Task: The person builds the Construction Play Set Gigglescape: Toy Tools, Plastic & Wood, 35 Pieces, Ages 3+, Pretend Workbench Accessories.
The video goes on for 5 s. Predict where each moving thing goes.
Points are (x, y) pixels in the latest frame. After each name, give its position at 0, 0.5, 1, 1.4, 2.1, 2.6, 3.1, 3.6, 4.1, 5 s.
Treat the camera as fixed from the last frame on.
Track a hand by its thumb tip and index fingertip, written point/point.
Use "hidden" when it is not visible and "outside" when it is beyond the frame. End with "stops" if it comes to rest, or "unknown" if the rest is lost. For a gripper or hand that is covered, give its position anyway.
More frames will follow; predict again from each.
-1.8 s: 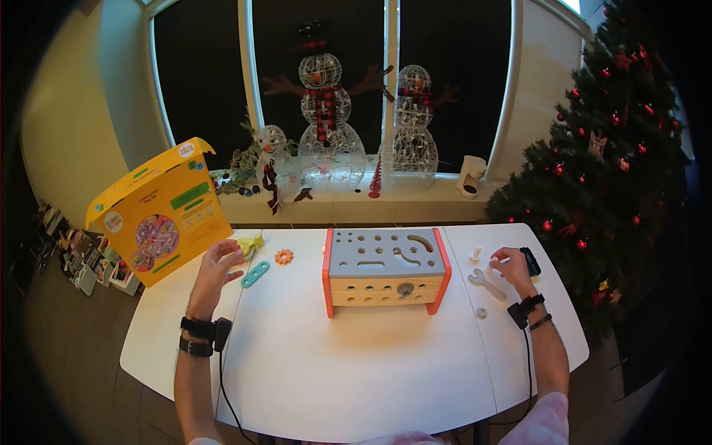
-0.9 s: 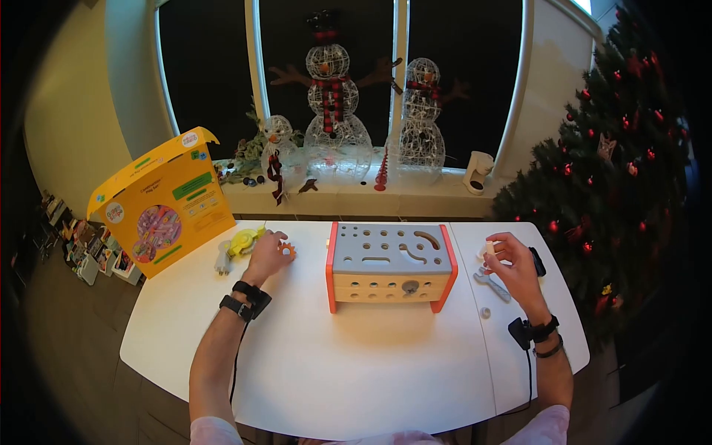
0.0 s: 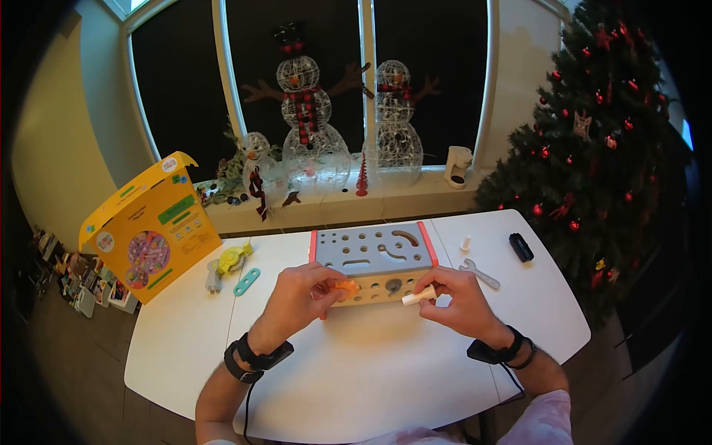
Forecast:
white toy bolt: (418, 296) (386, 304) (364, 303) (362, 304) (357, 296) stops
left hand: (341, 292)/(343, 281) (346, 291)/(349, 280) (351, 288)/(352, 280) (344, 280)/(343, 270) (337, 275)/(338, 261) stops
right hand: (422, 301)/(418, 290) (399, 312)/(391, 299) (365, 313)/(362, 301) (360, 309)/(359, 296) (357, 298)/(359, 271) (357, 301)/(356, 268) (364, 308)/(370, 291) (367, 308)/(370, 293) (358, 304)/(358, 291) (355, 299)/(363, 290)

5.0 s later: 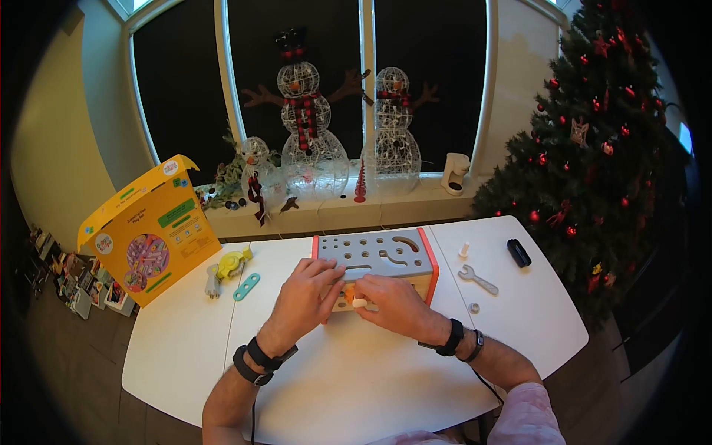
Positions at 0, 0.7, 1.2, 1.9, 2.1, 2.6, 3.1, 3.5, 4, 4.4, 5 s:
white toy bolt: (464, 251) (464, 251) (464, 251) (464, 251) (464, 251) (464, 251) (459, 240) (454, 231) (419, 245) stops
right hand: (357, 304)/(365, 295) (355, 309)/(357, 294) (367, 307)/(367, 288) (403, 294)/(419, 295) (432, 277)/(446, 282) (472, 254)/(466, 243) (475, 255)/(472, 251) (453, 236)/(455, 222) (421, 254)/(416, 238) (419, 256)/(419, 239) (409, 259)/(423, 252)

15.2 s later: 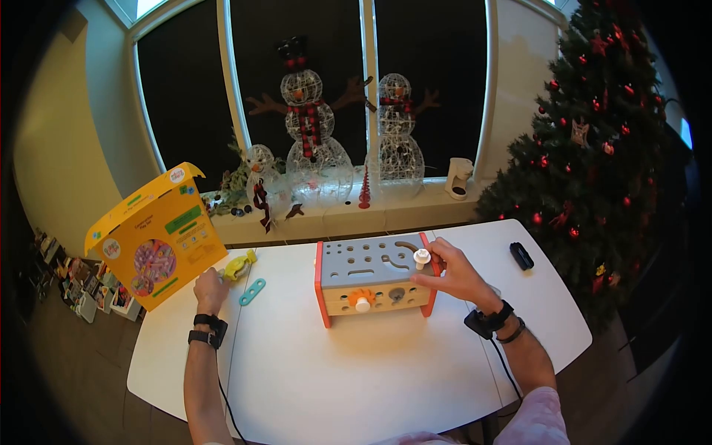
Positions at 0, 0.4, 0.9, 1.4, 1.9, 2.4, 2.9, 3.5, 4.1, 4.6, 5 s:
orange toy gear: (360, 298) (360, 298) (360, 298) (360, 298) (360, 298) (373, 295) (381, 289) stops
white toy bolt: (363, 305) (363, 305) (363, 305) (363, 305) (363, 305) (378, 299) (389, 291) stops
white toy bolt: (422, 257) (422, 257) (422, 257) (422, 257) (422, 257) (416, 240) (406, 228) stops
yellow toy circular saw: (236, 268) (247, 238) (325, 213) (330, 231) (328, 234) (333, 239) (342, 241) stops
teal three-hole strip: (253, 291) (253, 291) (253, 291) (253, 291) (253, 291) (253, 291) (253, 291) (254, 287) (272, 300) (272, 299) (266, 287)
left hand: (228, 280)/(215, 277) (241, 260)/(236, 254) (327, 229)/(322, 205) (326, 240)/(330, 213) (330, 247)/(334, 227) (329, 250)/(331, 240) (331, 256)/(324, 253) (257, 289)/(237, 274) (260, 291)/(246, 291) (278, 301)/(260, 305) (267, 297)/(254, 293)
right hand: (413, 278)/(422, 257) (413, 278)/(423, 258) (414, 278)/(421, 257) (413, 278)/(421, 258) (414, 274)/(421, 245) (414, 260)/(417, 228) (410, 246)/(408, 222) (447, 267)/(449, 243) (447, 279)/(448, 254) (443, 285)/(442, 262) (442, 287)/(440, 268)

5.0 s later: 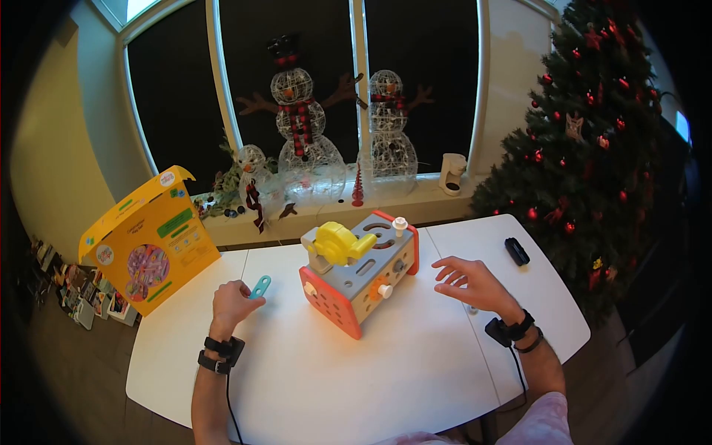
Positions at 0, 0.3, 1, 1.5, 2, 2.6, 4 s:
teal three-hole strip: (259, 289) (289, 282) (347, 283) (351, 278) stops
left hand: (260, 299)/(247, 296) (282, 292)/(275, 279) (336, 300)/(331, 270) (344, 297)/(333, 268) (344, 297)/(334, 269) (319, 280)/(305, 250) (336, 288)/(335, 270)
right hand: (437, 286)/(434, 267) (422, 293)/(418, 276) (373, 294)/(366, 273) (372, 286)/(367, 264) (372, 285)/(366, 262) (449, 265)/(442, 255) (456, 273)/(449, 261)

